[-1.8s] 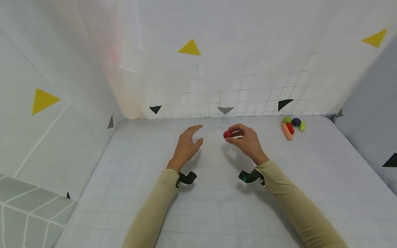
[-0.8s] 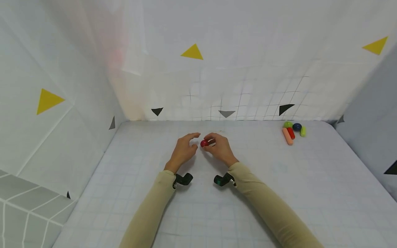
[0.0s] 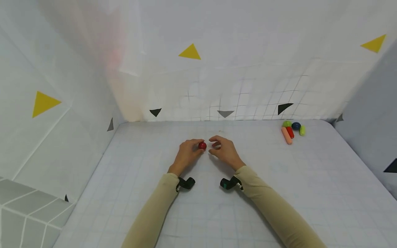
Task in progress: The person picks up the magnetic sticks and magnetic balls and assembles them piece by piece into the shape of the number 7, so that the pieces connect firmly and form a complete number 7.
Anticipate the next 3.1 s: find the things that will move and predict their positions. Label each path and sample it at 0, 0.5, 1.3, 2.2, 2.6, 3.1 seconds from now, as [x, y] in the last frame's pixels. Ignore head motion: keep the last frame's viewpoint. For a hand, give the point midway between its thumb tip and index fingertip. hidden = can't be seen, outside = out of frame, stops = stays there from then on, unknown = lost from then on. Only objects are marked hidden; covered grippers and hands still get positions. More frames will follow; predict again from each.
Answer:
right hand: [214, 146] [221, 143] [232, 135] [251, 131] [262, 127] [275, 126]

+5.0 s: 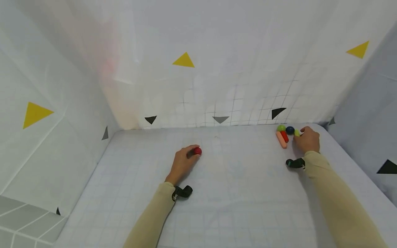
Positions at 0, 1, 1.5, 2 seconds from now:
yellow-green magnetic stick: [297, 133] [301, 133] [301, 129] [292, 125]
right hand: [304, 135] [308, 135] [307, 131] [298, 127]

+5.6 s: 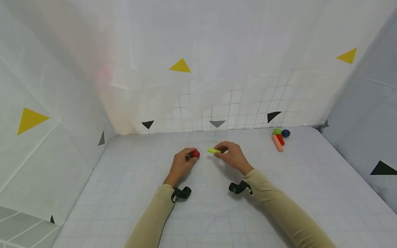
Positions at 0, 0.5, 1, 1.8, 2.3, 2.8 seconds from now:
yellow-green magnetic stick: [214, 151] [209, 154] [206, 155] stops
right hand: [219, 152] [214, 155] [211, 156] [215, 154] [223, 153] [235, 144]

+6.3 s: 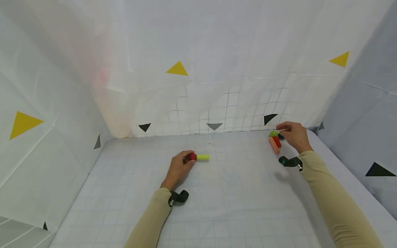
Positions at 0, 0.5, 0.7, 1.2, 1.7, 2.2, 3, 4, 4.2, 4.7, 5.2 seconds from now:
right hand: [283, 130] [287, 131] [288, 132] [289, 134] [285, 137] [282, 139] [284, 139] [291, 135] stops

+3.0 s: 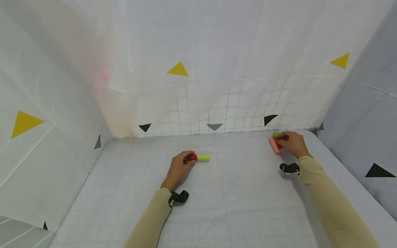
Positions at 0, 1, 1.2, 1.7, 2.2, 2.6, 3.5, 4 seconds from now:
dark blue magnetic ball: hidden [284, 135] [284, 135] [286, 138] [289, 137] [287, 136] [281, 134] [271, 134]
right hand: [284, 140] [291, 136] [291, 136] [291, 138] [293, 137] [291, 135] [285, 133] [274, 133]

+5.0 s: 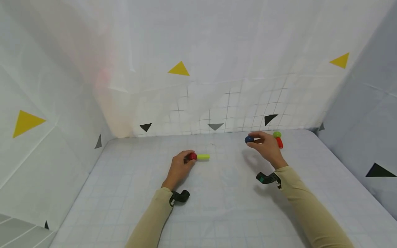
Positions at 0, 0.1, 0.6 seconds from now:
dark blue magnetic ball: [249, 140] [248, 140] [237, 143]
right hand: [252, 140] [250, 140] [240, 143]

